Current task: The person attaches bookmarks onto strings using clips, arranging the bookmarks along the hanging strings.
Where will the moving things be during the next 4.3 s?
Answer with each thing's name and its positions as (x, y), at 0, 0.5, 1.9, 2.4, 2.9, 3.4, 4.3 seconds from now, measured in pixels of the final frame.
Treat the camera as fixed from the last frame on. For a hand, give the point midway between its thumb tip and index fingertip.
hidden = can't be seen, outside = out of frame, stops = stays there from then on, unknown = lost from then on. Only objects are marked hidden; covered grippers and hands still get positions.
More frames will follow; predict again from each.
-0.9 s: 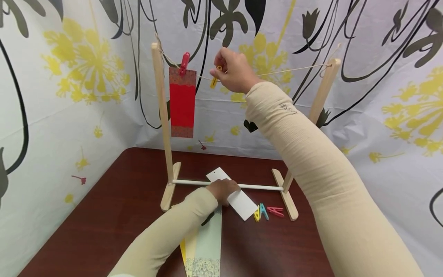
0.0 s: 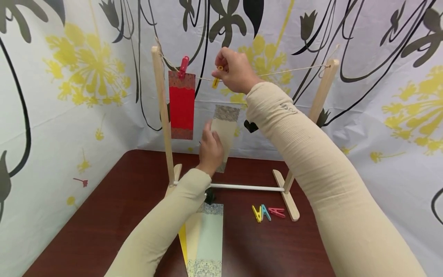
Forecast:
cream bookmark with patterned ends: (223, 137) (212, 124) (211, 111) (211, 110) (212, 111) stops
left hand: (218, 126) (217, 117) (215, 108) (215, 106) (216, 107) (218, 109) (223, 125)
right hand: (219, 69) (224, 67) (221, 69) (218, 70) (215, 72) (219, 69) (253, 90)

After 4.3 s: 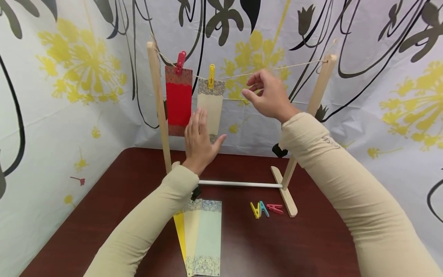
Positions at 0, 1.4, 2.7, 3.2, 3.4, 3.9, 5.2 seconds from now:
pale green bookmark with blue ends: (209, 237) (209, 237) (211, 237) (210, 236) (210, 236) (214, 229) (220, 203)
red clip: (274, 208) (274, 208) (274, 207) (274, 208) (274, 207) (274, 206) (280, 187)
left hand: (220, 122) (215, 181) (221, 221) (222, 218) (220, 216) (220, 209) (224, 190)
right hand: (250, 87) (282, 158) (277, 205) (279, 209) (279, 209) (280, 207) (284, 187)

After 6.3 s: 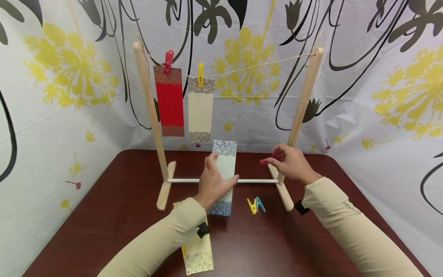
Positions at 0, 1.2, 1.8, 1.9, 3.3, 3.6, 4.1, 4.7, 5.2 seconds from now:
pale green bookmark with blue ends: (223, 177) (228, 149) (228, 133) (228, 132) (230, 108) stops
red clip: (268, 161) (262, 128) (265, 112) (266, 110) (253, 76) (248, 67) (241, 62) (234, 69) (232, 73)
left hand: (231, 165) (233, 138) (233, 123) (233, 122) (234, 96) stops
right hand: (274, 158) (271, 126) (272, 106) (273, 103) (260, 68) (252, 60) (251, 53) (240, 56) (236, 61)

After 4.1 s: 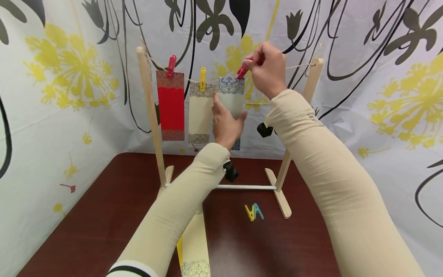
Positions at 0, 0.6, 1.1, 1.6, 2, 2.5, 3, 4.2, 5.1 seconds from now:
red clip: (244, 69) (236, 75) (235, 79) stops
left hand: (235, 100) (235, 101) (234, 103) (233, 105) (235, 105) (235, 108) (235, 115) (216, 152) (202, 191)
right hand: (253, 61) (242, 63) (239, 68) (238, 72) (236, 69) (237, 68) (243, 70) (268, 122) (275, 167)

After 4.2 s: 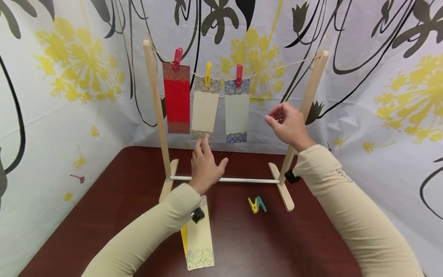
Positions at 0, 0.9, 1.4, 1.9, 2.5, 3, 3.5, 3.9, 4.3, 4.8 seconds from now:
pale yellow bookmark with patterned ends: (199, 233) (199, 233) (199, 233) (199, 233) (200, 232) (198, 232) (202, 227) (205, 223) (211, 213) (223, 196)
left hand: (221, 146) (207, 185) (208, 195) (208, 199) (211, 206) (210, 206) (210, 208) (210, 205) (213, 195) (227, 184)
right hand: (273, 116) (279, 162) (276, 183) (274, 192) (269, 199) (267, 201) (267, 202) stops

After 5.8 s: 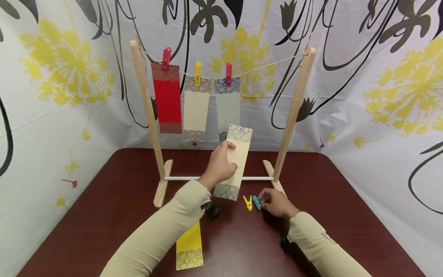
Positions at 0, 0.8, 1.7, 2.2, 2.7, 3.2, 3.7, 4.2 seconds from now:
pale yellow bookmark with patterned ends: (234, 162) (242, 146) (252, 126) (256, 117) (256, 108) (252, 106) stops
blue clip: (257, 202) (260, 198) (264, 190) (271, 172) (280, 136) (279, 89) (269, 63) (263, 61)
left hand: (238, 157) (254, 143) (261, 127) (265, 119) (265, 110) (261, 107) stops
right hand: (266, 202) (268, 198) (269, 190) (277, 171) (288, 134) (289, 83) (278, 53) (270, 47)

